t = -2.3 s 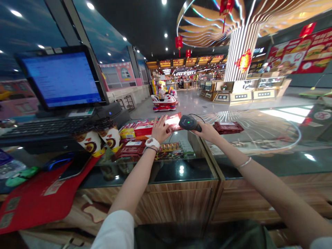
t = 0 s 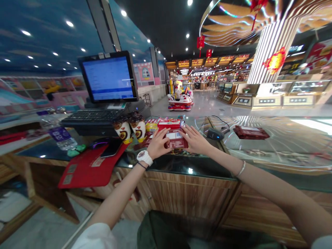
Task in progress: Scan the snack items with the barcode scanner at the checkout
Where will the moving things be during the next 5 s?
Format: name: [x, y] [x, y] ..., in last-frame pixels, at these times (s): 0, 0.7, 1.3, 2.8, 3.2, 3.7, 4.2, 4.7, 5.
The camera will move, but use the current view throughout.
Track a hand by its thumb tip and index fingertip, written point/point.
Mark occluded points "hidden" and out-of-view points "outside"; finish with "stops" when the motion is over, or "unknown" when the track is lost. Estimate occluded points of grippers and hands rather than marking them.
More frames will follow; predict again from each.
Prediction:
dark red snack packet: [175, 140] [158, 140] [157, 143] [155, 141] [156, 140] [155, 134] stops
left hand: [171, 148]/[168, 147] [153, 146]/[152, 142] [150, 148]/[153, 142] [152, 152]/[150, 141] [152, 152]/[151, 141] [167, 149]/[168, 138] [201, 144]/[205, 133] [238, 141]/[242, 131] [246, 134]/[247, 126]
right hand: [184, 149]/[178, 132] [161, 148]/[159, 134] [164, 148]/[161, 138] [159, 146]/[159, 143] [160, 148]/[159, 144] [172, 148]/[168, 137] [212, 143]/[209, 132] [252, 140]/[250, 127] [255, 137]/[257, 123]

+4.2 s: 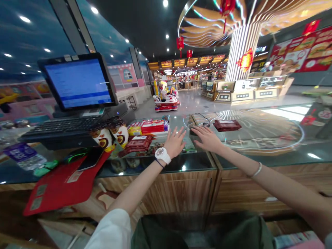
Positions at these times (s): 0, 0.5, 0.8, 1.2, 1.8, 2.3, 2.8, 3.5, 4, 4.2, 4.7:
dark red snack packet: [227, 124] [227, 124] [229, 122] [228, 121] [225, 121] [226, 118] [212, 116] [186, 118] [187, 119] [191, 123] [190, 125]
left hand: [185, 142]/[187, 132] [216, 135]/[219, 126] [223, 128]/[224, 121] [223, 125]/[220, 117] [222, 127]/[220, 120] [221, 125]/[219, 117] [207, 125]/[204, 116] [186, 129]/[183, 115] [182, 130]/[185, 119] [184, 133]/[189, 123] [184, 131]/[189, 123]
right hand: [195, 140]/[191, 130] [229, 132]/[226, 121] [232, 130]/[232, 117] [227, 129]/[232, 116] [229, 129]/[229, 118] [230, 122]/[227, 116] [216, 121]/[213, 115] [190, 123]/[186, 119] [196, 118]/[194, 113] [197, 116]/[197, 118] [196, 116]/[198, 121]

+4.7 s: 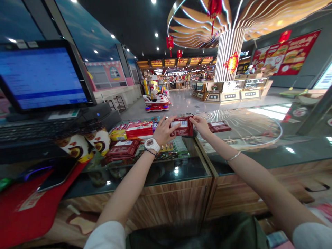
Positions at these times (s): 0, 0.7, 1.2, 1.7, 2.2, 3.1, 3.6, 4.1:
black handheld barcode scanner: [189, 132] [189, 133] [190, 132] [210, 105] [184, 123] [185, 122] [187, 121] [190, 128]
dark red snack packet: [182, 127] [175, 124] [173, 124] [171, 123] stops
left hand: [175, 135]/[181, 125] [170, 133]/[173, 123] [169, 133]/[171, 122] unknown
right hand: [188, 118]/[191, 122] [201, 134]/[188, 129] [198, 133]/[188, 129] [199, 113]/[198, 115] [189, 131]/[188, 127] [189, 129]/[189, 125] [190, 129]/[189, 118] [197, 130]/[188, 126]

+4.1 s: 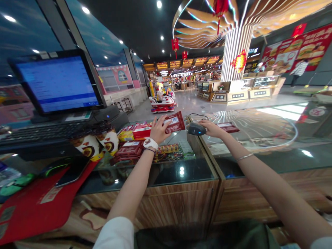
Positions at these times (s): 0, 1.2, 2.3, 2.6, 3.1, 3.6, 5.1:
black handheld barcode scanner: [196, 129] [199, 135] stops
dark red snack packet: [174, 123] [175, 126] [133, 152] [130, 151] [130, 151] [133, 153] [130, 144]
left hand: [170, 132]/[172, 122] [171, 135]/[173, 125] [129, 164]/[130, 151] [125, 162]/[130, 148] [122, 161]/[124, 154] [124, 165]/[125, 151] [170, 144]/[173, 133]
right hand: [203, 131]/[194, 127] [199, 128]/[193, 118] [142, 161]/[132, 144] [136, 160]/[128, 144] [135, 158]/[134, 145] [136, 156]/[134, 149] [182, 139]/[177, 128]

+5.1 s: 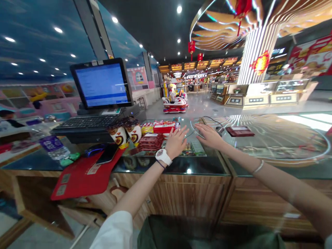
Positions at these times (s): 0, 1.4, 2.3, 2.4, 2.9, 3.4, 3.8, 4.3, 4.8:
dark red snack packet: [240, 131] [238, 128] [236, 124] [231, 122] [202, 123] [195, 129] stops
left hand: [186, 139]/[189, 130] [237, 134]/[233, 127] [233, 124]/[233, 122] [229, 125]/[228, 122] [202, 130]/[198, 123] [198, 138]/[192, 130] [194, 137]/[194, 128] stops
right hand: [197, 137]/[193, 126] [240, 134]/[240, 123] [243, 124]/[239, 119] [238, 124]/[234, 120] [208, 126]/[203, 124] [201, 133]/[195, 133] [200, 137]/[196, 122] [202, 136]/[198, 123] [224, 125]/[215, 119]

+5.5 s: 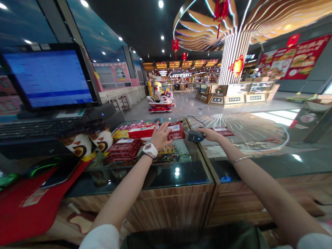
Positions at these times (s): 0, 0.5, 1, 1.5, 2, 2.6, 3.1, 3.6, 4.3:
black handheld barcode scanner: [196, 136] [205, 112] [191, 123] [190, 127] [190, 127] [191, 130] [194, 136] [193, 137] [193, 140]
dark red snack packet: [175, 131] [174, 130] [173, 129] [171, 131] [172, 130] [172, 130] [172, 130] [173, 131] [143, 144]
left hand: [172, 140]/[173, 132] [171, 139]/[172, 131] [171, 139]/[170, 131] [170, 139]/[170, 132] [170, 139]/[169, 132] [170, 139]/[170, 132] [170, 139]/[170, 132] [171, 140]/[171, 132] [143, 156]/[142, 145]
right hand: [204, 136]/[194, 134] [202, 122]/[202, 117] [195, 131]/[195, 130] [194, 134]/[193, 132] [194, 134]/[193, 132] [198, 136]/[192, 129] [200, 140]/[194, 135] [202, 136]/[192, 132] [152, 156]/[144, 146]

